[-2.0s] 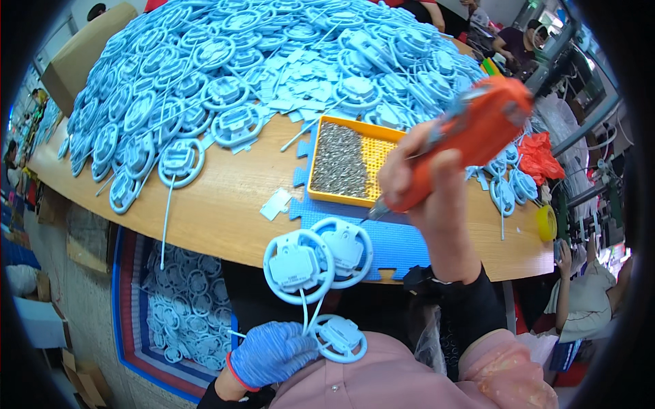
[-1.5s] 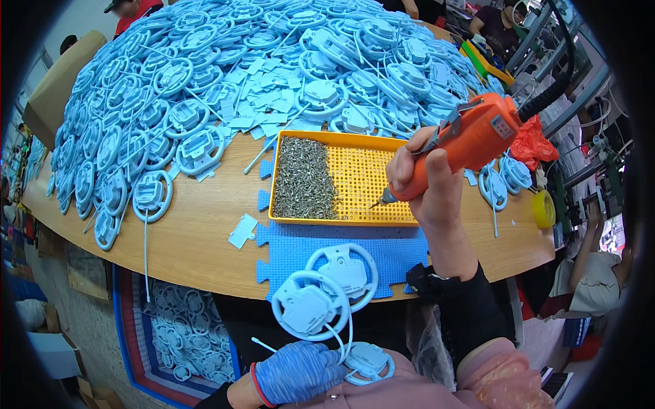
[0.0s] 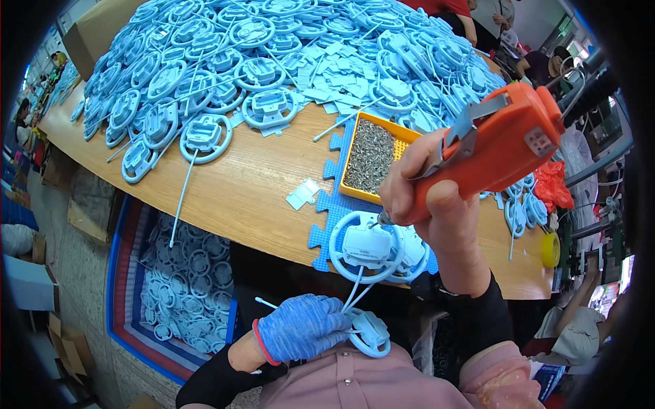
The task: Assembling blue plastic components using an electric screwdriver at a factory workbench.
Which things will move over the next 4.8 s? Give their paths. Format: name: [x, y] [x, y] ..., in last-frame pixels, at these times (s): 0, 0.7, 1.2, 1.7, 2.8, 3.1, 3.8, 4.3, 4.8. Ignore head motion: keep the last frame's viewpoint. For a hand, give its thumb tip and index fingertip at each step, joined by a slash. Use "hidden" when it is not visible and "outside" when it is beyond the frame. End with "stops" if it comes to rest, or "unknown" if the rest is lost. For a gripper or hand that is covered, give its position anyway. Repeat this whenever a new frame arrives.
orange electric screwdriver: [481, 151] [536, 171] [537, 219] [540, 230] [556, 179] [560, 190] [560, 175] [558, 175] [552, 166]
bunch of three blue plastic wheels with stems: [372, 264] [268, 295] hidden hidden hidden hidden hidden hidden hidden
blue plastic wheel with stem: hidden hidden hidden hidden hidden hidden [383, 60] [335, 77] [370, 68]
left hand: [346, 337]/[346, 326] [213, 334]/[207, 326] [309, 221]/[315, 198] [297, 193]/[313, 169] [341, 103]/[344, 71] [429, 80]/[427, 43] [374, 58]/[397, 43] [317, 88]/[368, 68] [352, 25]/[368, 9]
right hand: [445, 194]/[411, 164] [547, 176]/[506, 159] [536, 230]/[505, 206] [541, 248]/[514, 218] [562, 194]/[538, 176] [564, 199]/[544, 186] [565, 195]/[539, 172] [561, 192]/[539, 168] [554, 183]/[532, 166]

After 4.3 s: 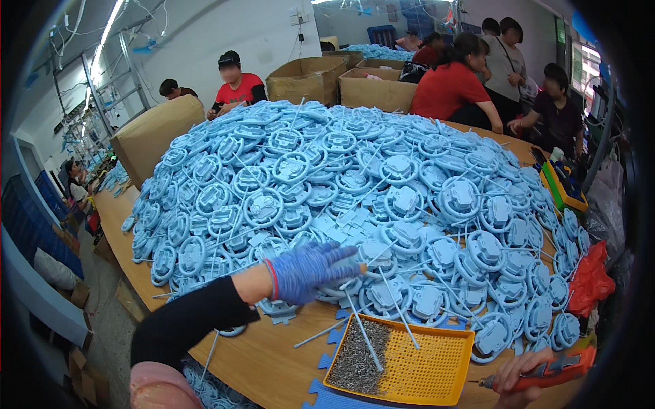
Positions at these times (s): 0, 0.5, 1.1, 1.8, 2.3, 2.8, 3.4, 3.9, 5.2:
orange electric screwdriver: [545, 372] [546, 356] [543, 378] [512, 407] outside [504, 403] [508, 394] [500, 390] [520, 334]
blue plastic wheel with stem: hidden hidden [337, 205] [223, 293] [170, 246] [294, 278] [300, 319] outside outside
blue plastic wheel with stem: [333, 271] [369, 252] stops
left hand: [315, 287]/[362, 262] [363, 178]/[377, 152] [316, 207]/[333, 194] [204, 299]/[213, 281] [143, 223]/[156, 223] [306, 285]/[286, 255] [310, 337]/[299, 290] outside/[375, 398] outside/[387, 407]
right hand: [533, 400]/[527, 364] [532, 387]/[524, 355] [527, 404]/[520, 370] outside/[494, 387] outside/[492, 398] outside/[488, 385] outside/[489, 379] [478, 408]/[479, 373] [507, 338]/[500, 315]

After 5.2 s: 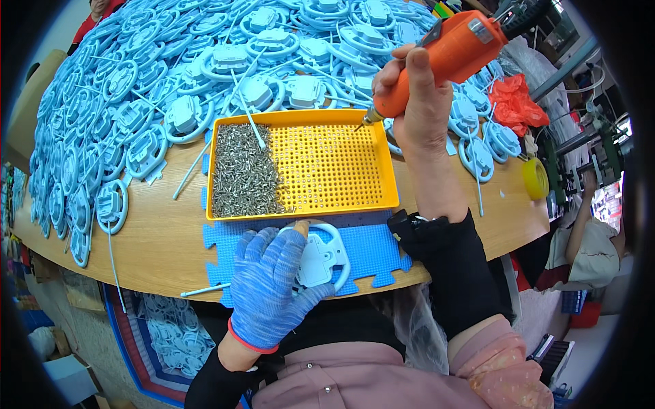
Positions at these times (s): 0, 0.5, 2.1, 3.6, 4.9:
orange electric screwdriver: [440, 63] [430, 63] [385, 203] [478, 130] [487, 94]
blue plastic wheel with stem: [229, 61] [229, 61] [229, 61] [229, 61] [182, 70]
left hand: [331, 286]/[304, 225] [332, 285]/[304, 226] [339, 272]/[310, 234] [118, 237]/[87, 200] [172, 93]/[175, 55]
right hand: [420, 55]/[400, 54] [409, 53]/[394, 60] [371, 265]/[349, 210] [485, 158]/[425, 106] [451, 117]/[413, 88]

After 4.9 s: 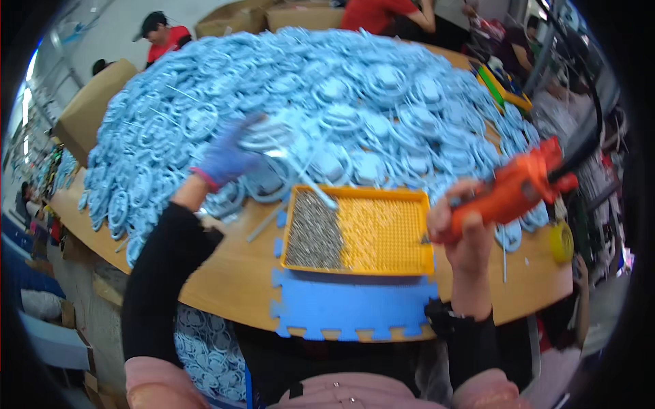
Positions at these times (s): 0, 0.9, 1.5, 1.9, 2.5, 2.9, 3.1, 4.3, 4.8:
orange electric screwdriver: [501, 196] [447, 163] [465, 159] [470, 206] [396, 286] [365, 273] [356, 270] [448, 168] [455, 171]
blue plastic wheel with stem: [268, 135] [300, 306] [313, 309] [343, 309] [336, 305] [335, 303] [336, 303] [250, 354] hidden
left hand: [258, 153]/[261, 119] [282, 316]/[288, 300] [286, 314]/[274, 280] [43, 317]/[38, 301] [350, 323]/[324, 284] [348, 317]/[325, 283] [348, 316]/[326, 282] [263, 351]/[240, 316] [255, 296]/[235, 261]
right hand: [471, 219]/[451, 189] [425, 160]/[420, 162] [473, 159]/[441, 138] [491, 194]/[459, 169] [392, 322]/[347, 259] [353, 314]/[326, 254] [329, 316]/[320, 258] [433, 161]/[421, 161] [450, 166]/[434, 159]

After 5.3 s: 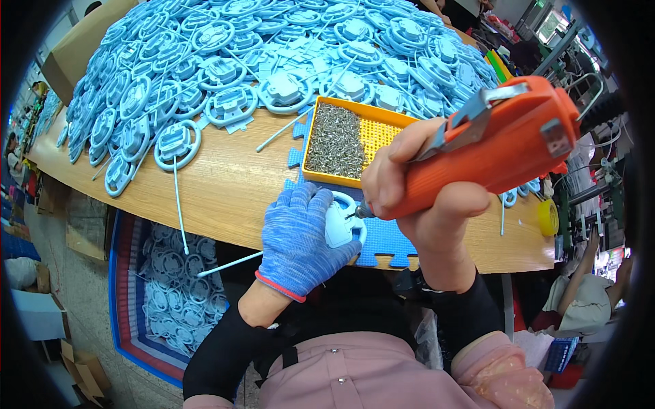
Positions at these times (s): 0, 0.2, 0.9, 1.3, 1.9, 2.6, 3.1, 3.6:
orange electric screwdriver: [481, 148] [466, 154] [468, 153] [498, 109] [486, 96] [520, 98] [459, 145] [419, 139]
blue plastic wheel with stem: [339, 222] [342, 225] [316, 244] hidden hidden hidden hidden hidden
blue plastic wheel with stem: [286, 90] [286, 90] [286, 90] [286, 90] [287, 90] [351, 224] [354, 230] [343, 226]
left hand: [353, 239]/[334, 199] [357, 239]/[339, 205] [333, 256]/[308, 227] [258, 160]/[252, 112] [280, 103]/[287, 65] [332, 251]/[353, 187] [357, 247]/[348, 180] [357, 237]/[350, 179]
right hand: [503, 208]/[395, 147] [472, 208]/[388, 154] [498, 191]/[423, 154] [493, 113]/[463, 97] [479, 90]/[457, 89] [535, 93]/[493, 79] [446, 186]/[376, 148] [394, 213]/[359, 164]

